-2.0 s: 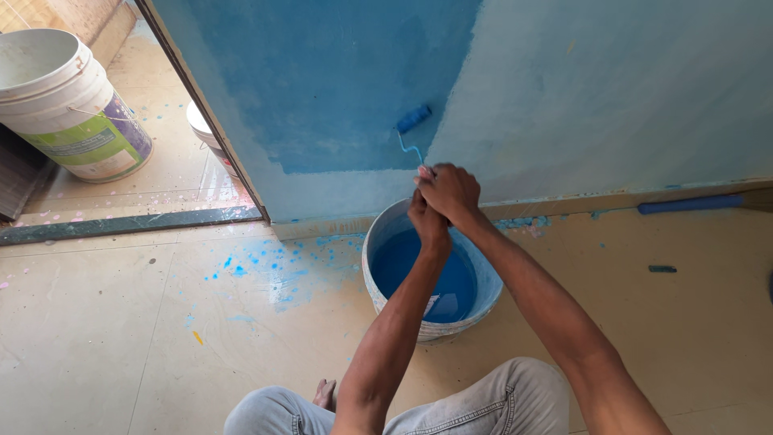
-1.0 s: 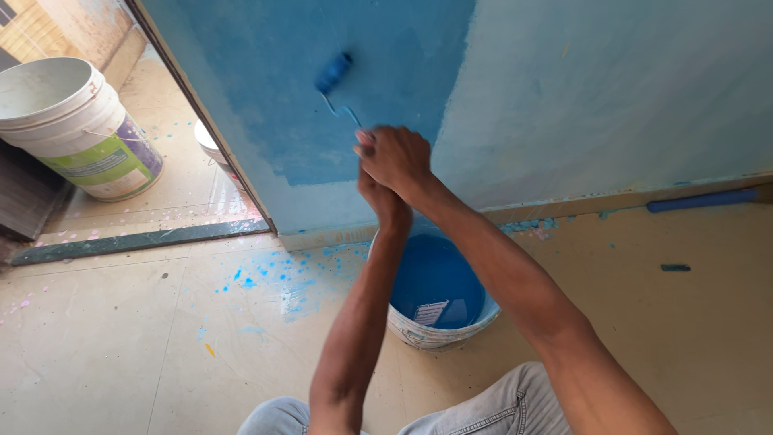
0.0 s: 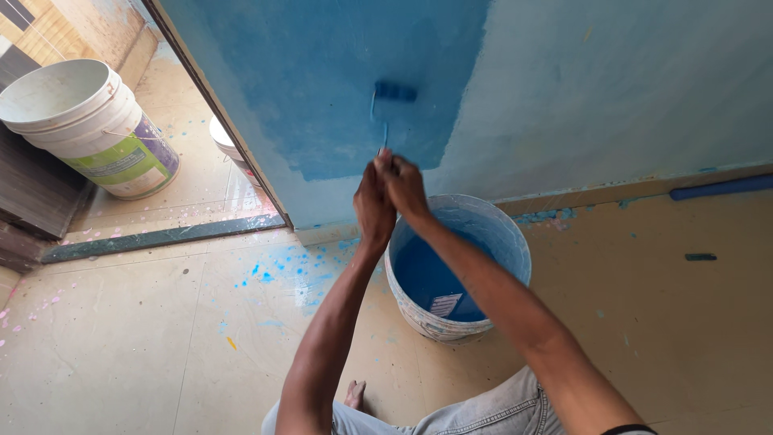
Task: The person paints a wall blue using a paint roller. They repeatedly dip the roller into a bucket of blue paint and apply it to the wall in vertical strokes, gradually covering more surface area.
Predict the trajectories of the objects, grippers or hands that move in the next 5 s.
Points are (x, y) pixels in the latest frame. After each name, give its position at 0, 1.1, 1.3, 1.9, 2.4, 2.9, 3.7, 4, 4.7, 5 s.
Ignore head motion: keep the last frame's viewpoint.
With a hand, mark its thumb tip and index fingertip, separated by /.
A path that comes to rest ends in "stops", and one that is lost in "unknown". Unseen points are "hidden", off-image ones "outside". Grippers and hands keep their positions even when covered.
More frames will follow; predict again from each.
small blue paint roller: (395, 92) (392, 53) (394, 18) (401, 131) (318, 85) (365, 128) (359, 105) (356, 96) (343, 59) (359, 147)
left hand: (385, 173)/(381, 158) (396, 146)/(388, 131) (401, 124)/(397, 117) (421, 190)/(432, 194) (370, 159)/(379, 158) (368, 197)/(366, 191) (359, 181)/(360, 183) (365, 174)/(367, 175) (349, 151)/(353, 158) (370, 207)/(378, 212)
right hand: (377, 158)/(377, 170) (382, 132)/(389, 150) (385, 109)/(398, 129) (406, 190)/(421, 196) (348, 155)/(366, 163) (355, 187)/(366, 202) (347, 172)/(357, 188) (351, 165)/(361, 178) (334, 140)/(347, 156) (354, 201)/(369, 208)

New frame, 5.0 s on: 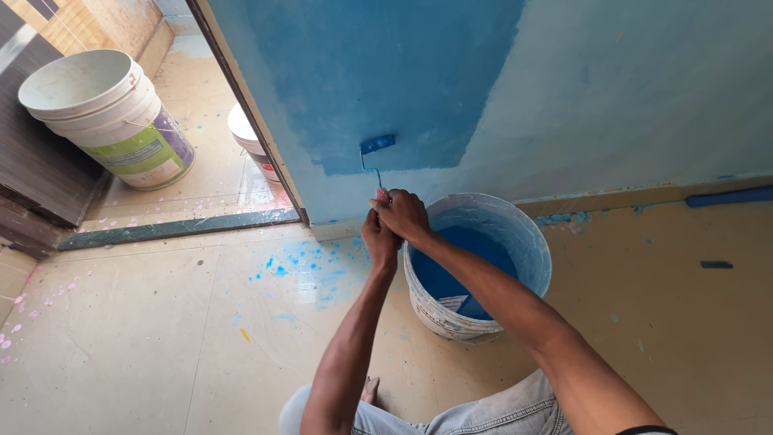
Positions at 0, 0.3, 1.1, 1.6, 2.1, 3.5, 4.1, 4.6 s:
small blue paint roller: (377, 144) (334, 100) (348, 137) (342, 22) (337, 129) (371, 97) (444, 62) (395, 122)
left hand: (386, 204)/(393, 210) (369, 176)/(375, 167) (354, 199)/(353, 193) (342, 84)/(342, 86) (337, 197)/(329, 186) (345, 164)/(335, 163) (412, 140)/(403, 138) (378, 192)/(370, 183)
right hand: (370, 198)/(383, 206) (353, 168)/(371, 176) (339, 194)/(350, 207) (325, 67)/(341, 92) (318, 188)/(328, 202) (338, 156)/(328, 167) (409, 130)/(400, 136) (372, 179)/(366, 188)

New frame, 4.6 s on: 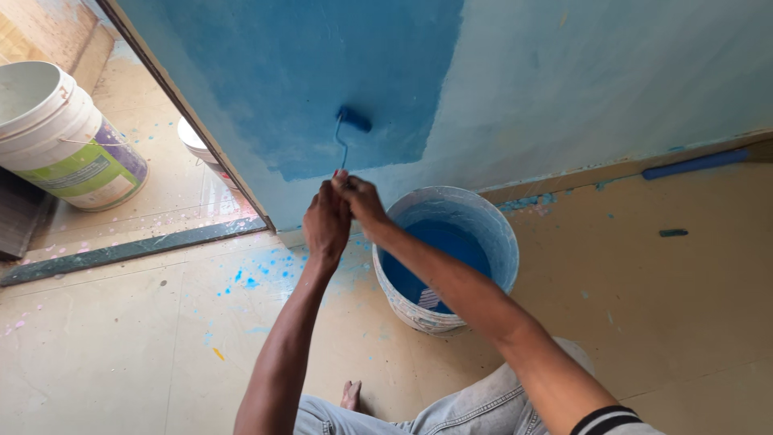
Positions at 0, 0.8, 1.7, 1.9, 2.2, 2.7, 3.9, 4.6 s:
small blue paint roller: (354, 120) (404, 90) outside (426, 54) (423, 109) (427, 109) (360, 139) (395, 139)
left hand: (344, 192)/(335, 183) (407, 167)/(394, 158) (444, 81)/(448, 88) (444, 138)/(442, 143) (430, 171)/(434, 180) (447, 169)/(455, 177) (398, 187)/(409, 170) (421, 182)/(433, 164)
right hand: (336, 180)/(331, 189) (392, 157)/(395, 167) (423, 73)/(437, 81) (425, 130)/(438, 139) (416, 166)/(428, 179) (430, 169)/(447, 176) (393, 189)/(401, 188) (423, 188)/(431, 187)

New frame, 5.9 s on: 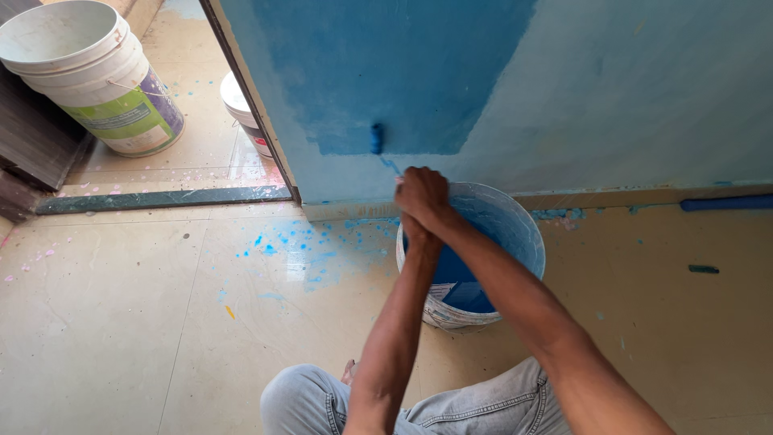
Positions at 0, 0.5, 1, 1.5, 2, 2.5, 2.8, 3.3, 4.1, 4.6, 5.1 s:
small blue paint roller: (377, 138) (360, 137) (388, 135) (334, 137) (333, 104) (340, 137) (332, 90) (337, 134) (329, 130) (326, 146) (322, 149)
left hand: (409, 184)/(422, 167) (386, 185)/(401, 169) (421, 180)/(433, 168) (356, 188)/(371, 175) (348, 177)/(349, 178) (345, 198)/(342, 195) (339, 171)/(334, 164) (341, 196)/(337, 194) (336, 198)/(332, 193) (332, 207)/(331, 208) (326, 209)/(326, 208)
right hand: (400, 187)/(407, 187) (383, 187)/(391, 189) (410, 186)/(419, 188) (354, 181)/(365, 191) (337, 165)/(342, 185) (336, 187)/(339, 202) (330, 157)/(328, 168) (332, 186)/(332, 201) (328, 185)/(331, 200) (324, 198)/(328, 211) (319, 201)/(324, 213)

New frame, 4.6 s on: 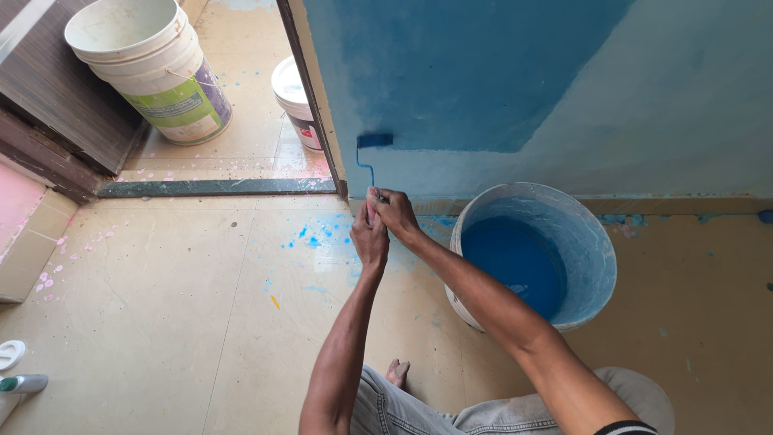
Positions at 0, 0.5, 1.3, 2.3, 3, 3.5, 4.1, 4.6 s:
small blue paint roller: (374, 140) (370, 143) (358, 148) (352, 112) (346, 120) (342, 108) (345, 112) (351, 124)
left hand: (377, 202)/(376, 203) (372, 204)/(371, 202) (361, 207)/(361, 202) (355, 189)/(355, 183) (351, 193)/(351, 188) (345, 186)/(345, 178) (349, 188)/(350, 185) (351, 195)/(351, 190)
right hand: (369, 192)/(371, 206) (364, 195)/(368, 208) (355, 198)/(358, 212) (350, 177)/(351, 183) (346, 181)/(346, 188) (342, 173)/(342, 183) (344, 176)/(344, 186) (347, 184)/(345, 193)

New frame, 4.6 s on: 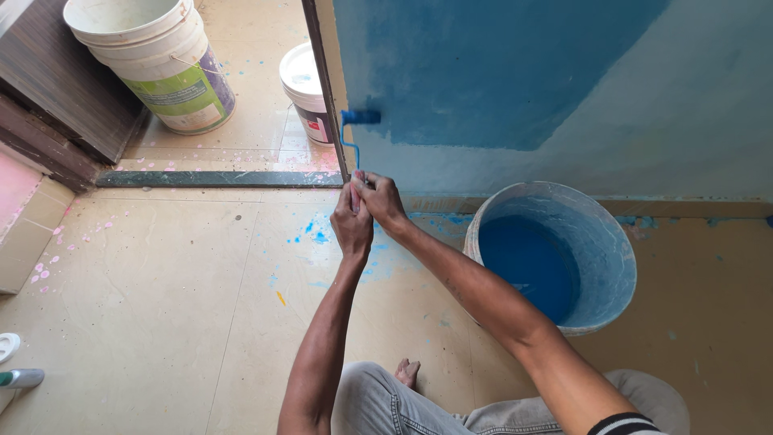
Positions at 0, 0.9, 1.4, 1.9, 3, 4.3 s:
small blue paint roller: (361, 117) (372, 139) (377, 141) (382, 104) (377, 97) (368, 109)
left hand: (360, 190)/(360, 185) (373, 201)/(371, 199) (379, 202)/(378, 205) (385, 182)/(383, 179) (381, 177)/(386, 175) (366, 185)/(374, 181)
right hand: (355, 178)/(353, 188) (367, 193)/(365, 200) (373, 193)/(371, 199) (379, 168)/(376, 168) (373, 166)/(373, 170) (361, 177)/(363, 183)

